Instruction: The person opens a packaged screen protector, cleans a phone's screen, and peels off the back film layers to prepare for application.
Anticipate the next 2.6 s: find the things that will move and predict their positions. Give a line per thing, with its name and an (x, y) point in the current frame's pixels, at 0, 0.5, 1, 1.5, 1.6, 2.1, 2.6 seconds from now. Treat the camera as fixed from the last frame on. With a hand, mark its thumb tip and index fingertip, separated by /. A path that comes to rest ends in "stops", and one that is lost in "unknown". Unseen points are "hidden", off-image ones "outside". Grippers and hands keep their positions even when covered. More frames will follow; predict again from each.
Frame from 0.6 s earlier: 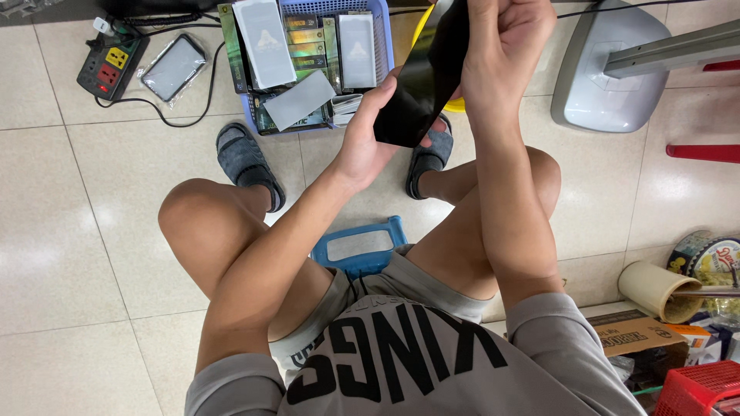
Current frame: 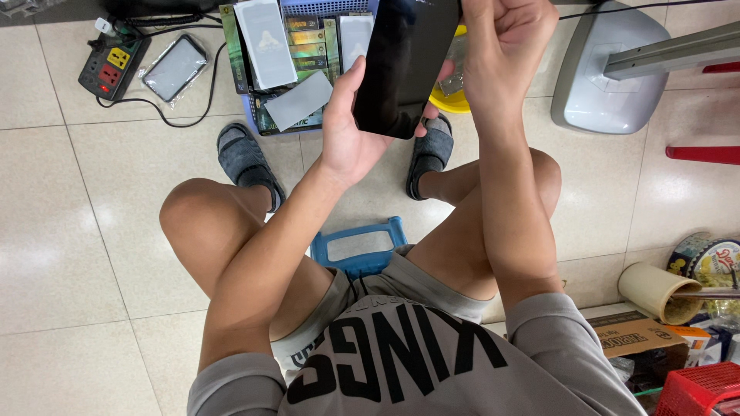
black phone with glossy screen protector: (406, 58) (400, 56) (406, 60) (382, 50) (377, 47) (368, 43) (399, 57)
left hand: (363, 61)/(429, 54) (356, 59)/(418, 60) (360, 61)/(429, 58) (341, 49)/(405, 43) (336, 46)/(397, 34) (326, 39)/(394, 21) (364, 56)/(419, 46)
right hand: outside/(504, 43) (413, 16)/(462, 28) outside/(484, 36) (418, 6)/(421, 15) (420, 2)/(431, 39) (371, 92)/outside outside/(458, 6)

